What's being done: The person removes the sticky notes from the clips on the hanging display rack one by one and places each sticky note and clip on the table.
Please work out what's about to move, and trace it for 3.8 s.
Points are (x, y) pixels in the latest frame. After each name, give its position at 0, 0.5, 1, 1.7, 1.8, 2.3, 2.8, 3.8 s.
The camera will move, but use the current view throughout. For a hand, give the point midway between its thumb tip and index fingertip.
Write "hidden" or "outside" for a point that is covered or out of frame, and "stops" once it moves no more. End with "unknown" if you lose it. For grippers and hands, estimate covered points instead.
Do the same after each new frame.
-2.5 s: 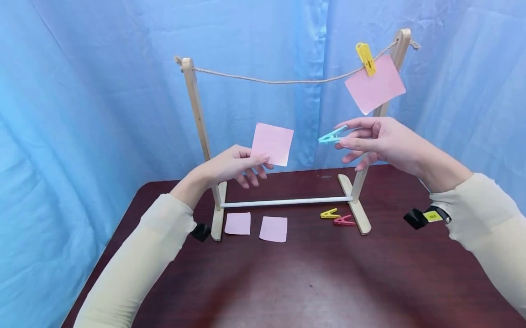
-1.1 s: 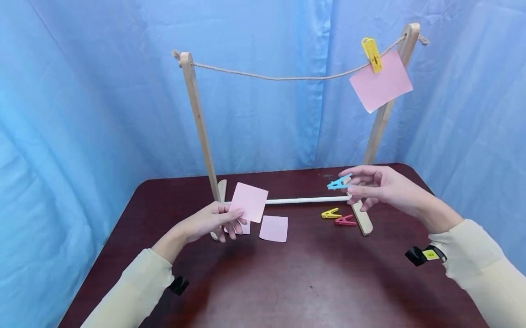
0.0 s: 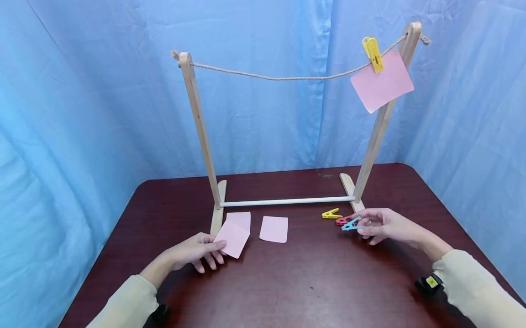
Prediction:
pink sticky note: (232, 239) (228, 248) (227, 250) stops
left hand: (230, 248) (227, 253) (222, 255) (216, 254) (215, 253) (213, 256) (217, 250) (246, 212)
right hand: (359, 224) (357, 227) (355, 227) (356, 230) (356, 231) (356, 231) (357, 221) (365, 167)

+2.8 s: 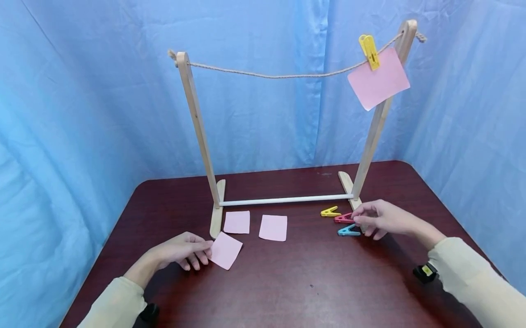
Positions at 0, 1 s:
left hand: (217, 249) (245, 211)
right hand: (355, 219) (362, 165)

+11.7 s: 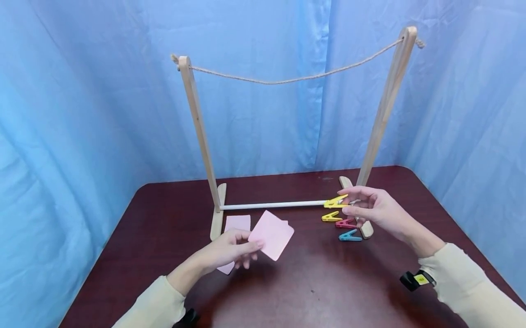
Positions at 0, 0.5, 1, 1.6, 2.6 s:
pink sticky note: (271, 235) (268, 254) (268, 258) (268, 263) (271, 265)
yellow clothespin: (337, 202) (332, 212) (333, 217) (330, 228) (331, 231)
left hand: (266, 248) (259, 257) (259, 259) (261, 263) (262, 256)
right hand: (345, 203) (340, 210) (340, 215) (335, 225) (336, 225)

